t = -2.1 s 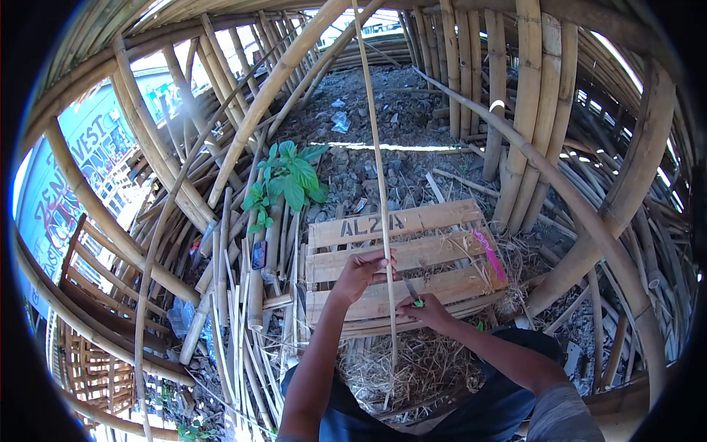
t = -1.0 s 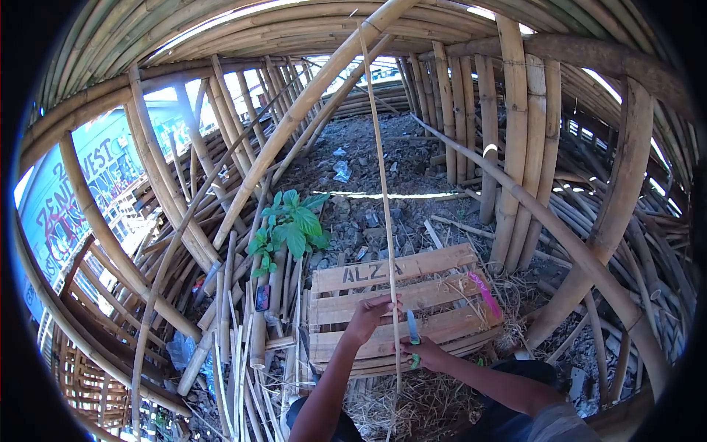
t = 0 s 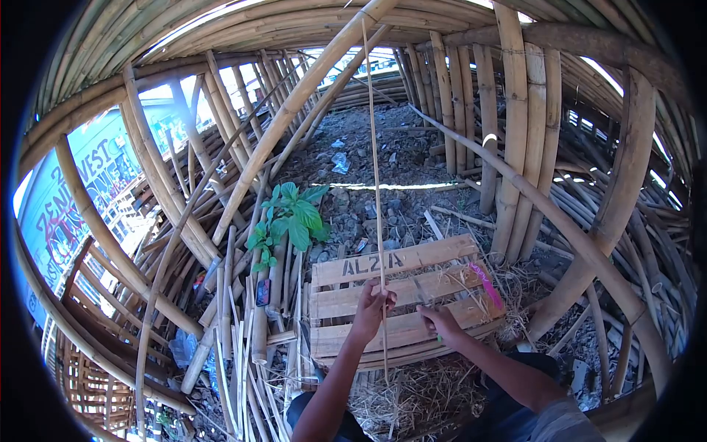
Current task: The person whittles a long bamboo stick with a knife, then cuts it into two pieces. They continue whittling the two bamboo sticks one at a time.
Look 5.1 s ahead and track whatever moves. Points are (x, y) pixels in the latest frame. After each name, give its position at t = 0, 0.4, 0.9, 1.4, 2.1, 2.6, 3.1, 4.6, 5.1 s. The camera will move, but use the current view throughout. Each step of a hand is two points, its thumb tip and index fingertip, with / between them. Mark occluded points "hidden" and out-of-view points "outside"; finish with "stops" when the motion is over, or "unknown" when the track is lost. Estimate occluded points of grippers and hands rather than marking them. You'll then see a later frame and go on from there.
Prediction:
long thin bamboo stick: (379, 215) (403, 249) (424, 284) (418, 288) (442, 295) (423, 287) (424, 293) (373, 275) (372, 276)
green-handled knife: (425, 301) (423, 293) (420, 298) (415, 307) (429, 294) (466, 262) (405, 322) (477, 264) (462, 272)
left hand: (385, 290)/(388, 285) (397, 308)/(403, 308) (409, 334)/(408, 344) (404, 330)/(403, 342) (416, 341)/(418, 354) (406, 333)/(411, 344) (407, 335)/(409, 347) (310, 305)/(306, 304) (302, 307)/(300, 305)
right hand: (420, 307)/(422, 321) (428, 304)/(435, 297) (432, 305)/(438, 304) (424, 318)/(431, 317) (443, 304)/(448, 305) (458, 266)/(464, 280) (418, 329)/(423, 326) (482, 262)/(474, 240) (471, 269)/(461, 248)

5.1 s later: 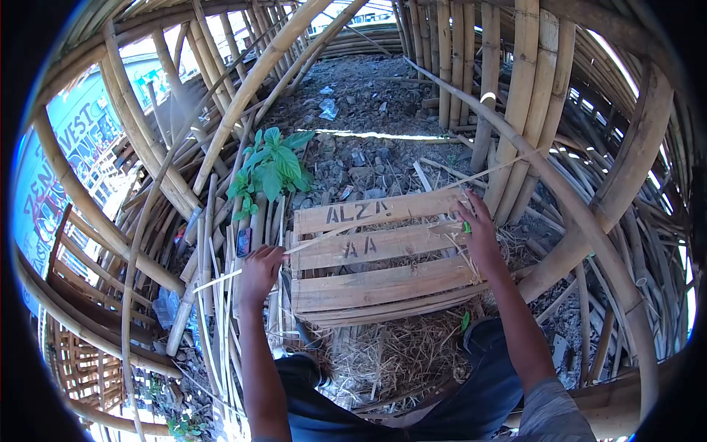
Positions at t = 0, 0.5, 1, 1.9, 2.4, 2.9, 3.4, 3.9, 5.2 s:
long thin bamboo stick: (359, 225) (365, 221) (356, 228) (321, 226) (332, 236) (333, 234) (316, 238) (311, 240) (326, 253)
green-handled knife: (456, 228) (450, 232) (459, 214) (400, 212) (393, 224) (398, 224) (444, 205) (459, 203) (448, 227)
left hand: (282, 258)/(280, 256) (286, 258)/(284, 255) (291, 258)/(288, 254) (278, 253)/(284, 248) (297, 249)/(303, 248) (291, 243)/(294, 245) (268, 248)/(269, 250) (264, 249)/(265, 251) (327, 252)/(319, 258)
right hand: (466, 226)/(457, 202) (461, 231)/(451, 210) (471, 217)/(459, 185) (411, 217)/(404, 202) (405, 226)/(399, 213) (412, 227)/(404, 216) (451, 213)/(445, 196) (455, 202)/(461, 204) (456, 243)/(462, 235)

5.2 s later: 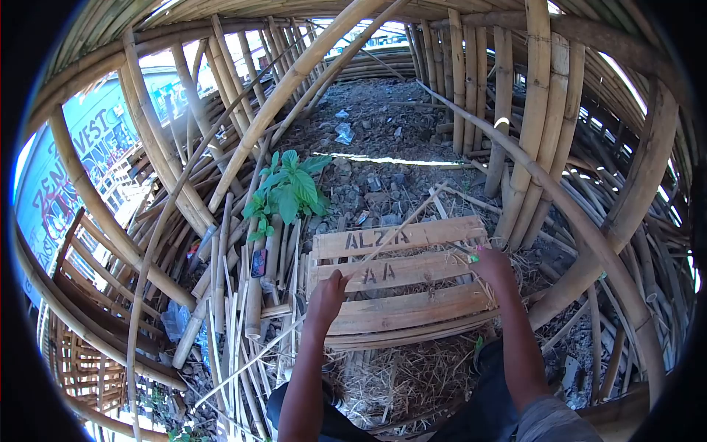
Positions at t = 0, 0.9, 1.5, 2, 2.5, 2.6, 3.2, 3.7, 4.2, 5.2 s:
long thin bamboo stick: (347, 278) (376, 296) (368, 304) (374, 297) (375, 297) (376, 298) (375, 296) (369, 299) stops
green-handled knife: (465, 254) (460, 223) (439, 250) (436, 255) (436, 249) (428, 256) (423, 255) (457, 234) (481, 226) (449, 252)
left hand: (348, 277)/(340, 283) (378, 298)/(370, 302) (378, 300)/(367, 308) (378, 298)/(368, 307) (377, 298)/(366, 308) (378, 298)/(368, 308) (376, 296)/(368, 307) (371, 299)/(359, 308) (368, 302)/(353, 313) (373, 303)/(359, 313)
right hand: (473, 269)/(479, 261) (457, 229)/(468, 237) (436, 263)/(448, 270) (439, 257)/(450, 259) (440, 260)/(451, 259) (434, 265)/(444, 267) (434, 262)/(443, 259) (458, 239)/(467, 244) (476, 228)/(481, 236) (458, 255)/(467, 254)

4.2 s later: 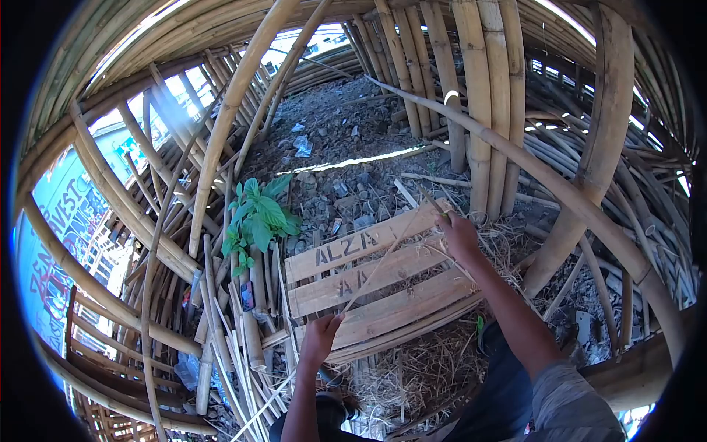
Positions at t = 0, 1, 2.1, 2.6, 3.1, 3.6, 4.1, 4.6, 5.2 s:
long thin bamboo stick: (341, 314) (344, 316) (338, 311) (343, 312) (337, 316) (336, 311) (304, 311) (253, 255) (420, 200)
green-handled knife: (441, 212) (415, 246) (436, 206) (423, 230) (455, 204) (439, 212) (408, 266) (391, 300) (436, 206)
left hand: (341, 316)/(332, 330) (347, 316)/(337, 328) (335, 310)/(332, 328) (342, 313)/(333, 331) (337, 315)/(324, 337) (336, 310)/(326, 332) (342, 302)/(329, 309) (299, 263)/(306, 256) (381, 276)/(381, 287)
right hand: (435, 215)/(445, 222) (425, 246)/(436, 243) (431, 223)/(443, 225) (429, 241)/(437, 238) (454, 208)/(461, 218) (432, 229)/(446, 221) (404, 288)/(414, 272) (386, 320)/(393, 320) (407, 233)/(416, 233)

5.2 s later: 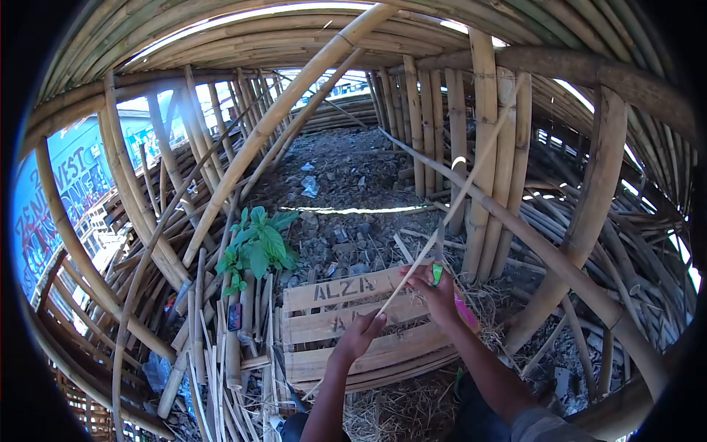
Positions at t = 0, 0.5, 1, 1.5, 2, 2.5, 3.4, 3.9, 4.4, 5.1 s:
long thin bamboo stick: (425, 252) (407, 256) (382, 312) (357, 332) (355, 337) (352, 333) (355, 330) (359, 337) (354, 329) (357, 328)
green-handled knife: (439, 259) (405, 285) (369, 319) (366, 326) (374, 314) (365, 323) (356, 324) (376, 304) (360, 318) (361, 314)
left hand: (382, 314)/(379, 325) (380, 311)/(377, 313) (367, 330)/(367, 338) (348, 341)/(343, 353) (349, 344)/(349, 356) (346, 341)/(345, 355) (350, 335)/(350, 346) (353, 345)/(353, 355) (348, 338)/(349, 351) (351, 336)/(348, 347)
right hand: (411, 279)/(419, 279) (396, 291)/(398, 294) (373, 331)/(385, 328) (375, 335)/(383, 338) (383, 320)/(394, 323) (374, 330)/(382, 334) (368, 334)/(377, 335) (389, 311)/(396, 317) (373, 328)/(381, 329) (373, 326)/(381, 326)

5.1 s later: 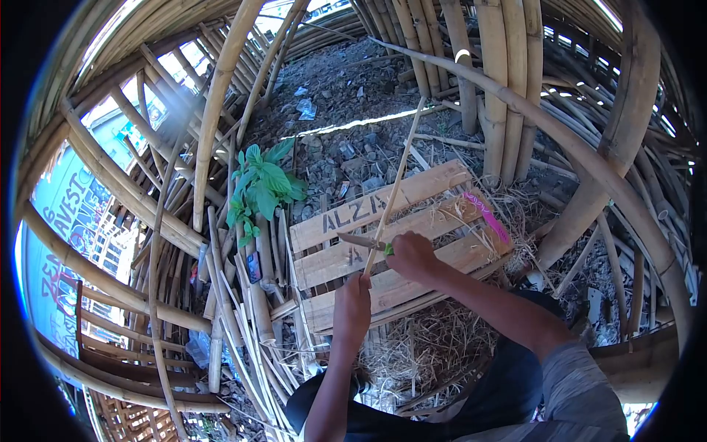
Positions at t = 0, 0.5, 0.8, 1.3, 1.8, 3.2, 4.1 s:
green-handled knife: (373, 244) (380, 252) (381, 245) (374, 238) (369, 258) (372, 251) (387, 238)
left hand: (363, 277)/(363, 290) (367, 283)/(371, 293) (366, 282)/(369, 291) (365, 283)/(368, 297) (361, 278)/(365, 292) (370, 277)/(377, 285) (368, 281)/(373, 282)
right hand: (389, 258)/(400, 256) (398, 263)/(408, 261) (396, 256)/(407, 255) (388, 252)/(399, 255) (392, 254)/(402, 258) (391, 262)/(394, 255) (378, 261)/(386, 265)

